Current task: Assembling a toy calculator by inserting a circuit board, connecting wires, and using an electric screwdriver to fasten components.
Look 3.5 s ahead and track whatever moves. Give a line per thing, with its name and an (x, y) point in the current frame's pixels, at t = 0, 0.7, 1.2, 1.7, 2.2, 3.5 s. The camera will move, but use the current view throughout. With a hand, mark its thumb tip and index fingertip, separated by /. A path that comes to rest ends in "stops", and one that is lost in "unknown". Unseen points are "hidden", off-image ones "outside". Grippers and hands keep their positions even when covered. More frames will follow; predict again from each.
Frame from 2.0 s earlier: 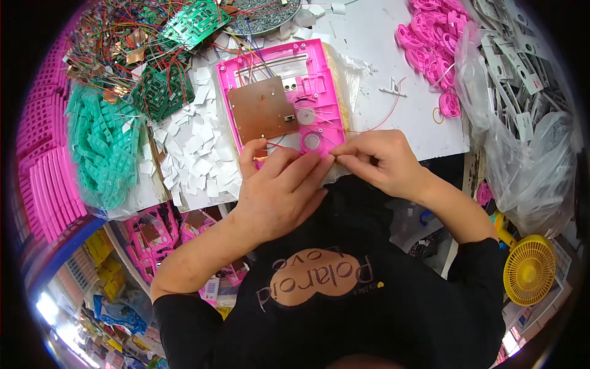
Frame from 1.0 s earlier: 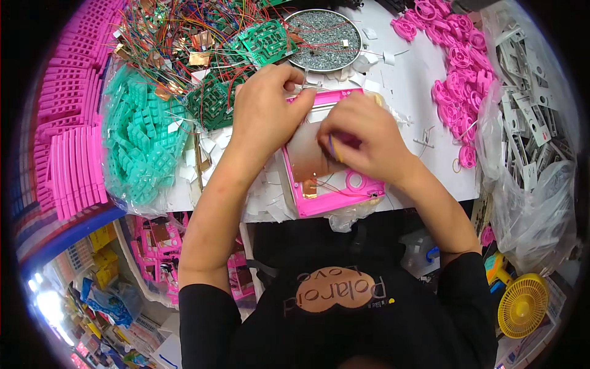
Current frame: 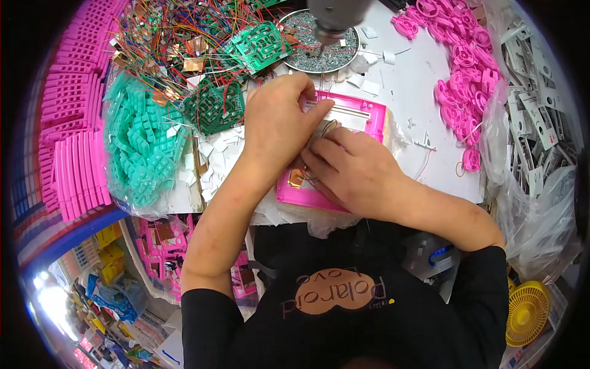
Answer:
left hand: (323, 102)/(306, 96) (317, 112)/(312, 110) (326, 119)/(331, 112) (333, 125)/(333, 119) (333, 125)/(335, 120) (343, 120)/(339, 114)
right hand: (324, 175)/(314, 156) (351, 95)/(343, 83) (354, 146)/(355, 142) (350, 170)/(356, 168) (348, 164)/(351, 158) (366, 142)/(364, 133)

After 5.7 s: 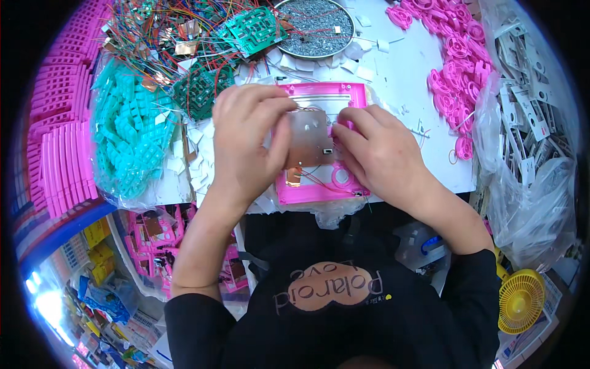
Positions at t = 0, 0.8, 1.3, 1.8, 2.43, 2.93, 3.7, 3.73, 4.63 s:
black plastic module: hidden hidden hidden outside (322, 145) (328, 123) (315, 121) (315, 120) (311, 117)
left hand: (280, 114)/(288, 101) (295, 104)/(292, 99) (289, 119)/(290, 114) (288, 125)/(287, 118) (271, 101)/(268, 95) (280, 111)/(276, 103) (292, 122)/(295, 110) (292, 123)/(295, 111) (289, 120)/(285, 114)
right hand: (347, 148)/(347, 136) (310, 100)/(309, 88) (363, 101)/(347, 66) outside (336, 134)/(322, 128) (326, 148)/(335, 106) (338, 139)/(335, 105) (338, 137)/(335, 103) (332, 130)/(312, 113)

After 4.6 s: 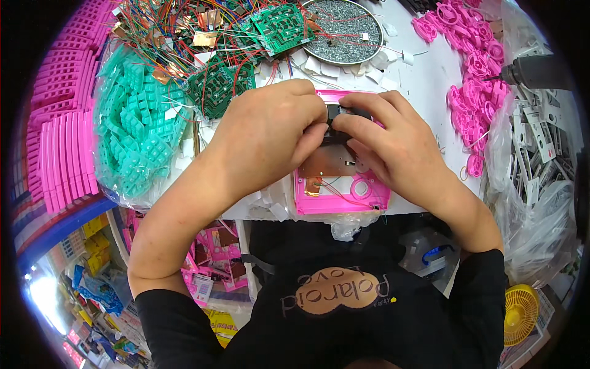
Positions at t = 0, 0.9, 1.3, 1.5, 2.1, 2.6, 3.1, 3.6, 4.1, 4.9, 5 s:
left hand: (314, 127)/(311, 121) (314, 129)/(312, 121) (317, 134)/(309, 130) (318, 128)/(306, 128) (332, 114)/(322, 117) (322, 120)/(315, 117) (321, 113)/(318, 102) (319, 115)/(320, 104) (331, 128)/(322, 126) (330, 119)/(324, 113) (331, 120)/(323, 115)
right hand: (357, 142)/(340, 123) (355, 140)/(337, 119) (352, 153)/(344, 128) (352, 151)/(345, 124) (364, 135)/(354, 116) (359, 134)/(350, 110) (358, 133)/(347, 108) (356, 132)/(349, 108) (358, 151)/(352, 131) (362, 150)/(352, 121) (364, 150)/(353, 114)

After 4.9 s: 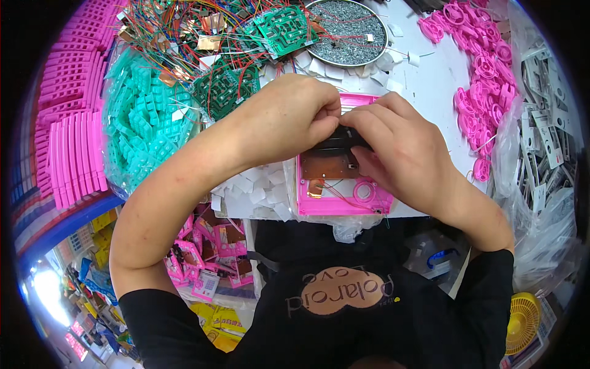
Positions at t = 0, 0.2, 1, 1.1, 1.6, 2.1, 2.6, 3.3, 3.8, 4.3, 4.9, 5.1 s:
black plastic module: (340, 140) (345, 139) (348, 132) (348, 132) (348, 132) (348, 132) (348, 132) (348, 133) (344, 139) (353, 138) (357, 109) (351, 109)
dark gray electric screwdriver: (522, 33) (522, 33) (501, 19) (459, 5) (513, 28) (510, 43) (530, 187) (512, 118) (495, 131) (494, 94) (514, 63) (518, 56)
left hand: (333, 122)/(328, 116) (334, 122)/(326, 117) (357, 42)/(355, 42) (358, 45)/(352, 40) (361, 45)/(359, 45) (377, 54)/(359, 52) (358, 175)/(360, 169) (332, 153)/(327, 119) (335, 157)/(333, 123) (339, 158)/(335, 125) (343, 158)/(311, 105) (337, 151)/(327, 104)

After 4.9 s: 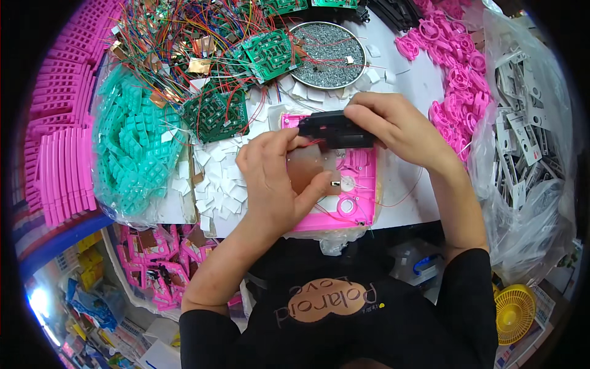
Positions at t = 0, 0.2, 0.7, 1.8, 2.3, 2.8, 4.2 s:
dark gray electric screwdriver: (484, 78) (488, 70) (496, 53) (493, 57) (502, 127) (472, 80) hidden
left hand: (326, 176)/(295, 127) (320, 170)/(310, 126) (317, 163)/(315, 129) (353, 88)/(341, 85) (356, 151)/(352, 144) (345, 146)/(338, 126) (260, 254)/(258, 240)
right hand: (347, 115)/(352, 124) (349, 101)/(364, 103) (367, 148)/(360, 122) (460, 44)/outside (479, 136)/(462, 57) (384, 85)/(398, 70) (424, 52)/(427, 50)

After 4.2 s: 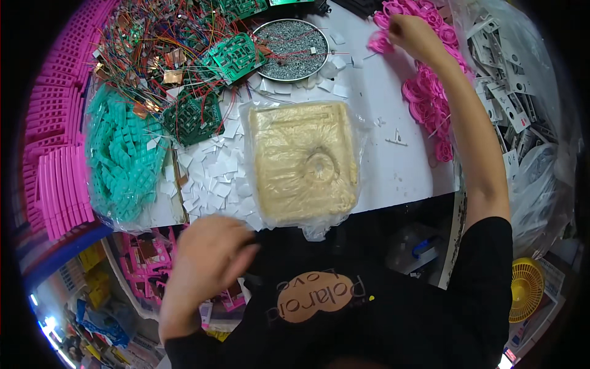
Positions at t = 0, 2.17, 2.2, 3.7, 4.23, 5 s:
empty pink calculator housing: hidden (155, 156) (181, 185) (290, 154) (322, 173) (303, 158)
white printed faceplate: hidden hidden hidden (517, 98) (316, 188) (288, 181)
left hand: (245, 248)/(240, 234) (104, 187)/(42, 177) (148, 192)/(68, 172) (256, 172)/(229, 126) (279, 175)/(279, 131) (263, 184)/(220, 132)
right hand: (387, 32)/(390, 30) (308, 232)/(283, 127) (304, 230)/(281, 125) (526, 113)/(526, 103) (347, 183)/(310, 155) (324, 190)/(307, 146)

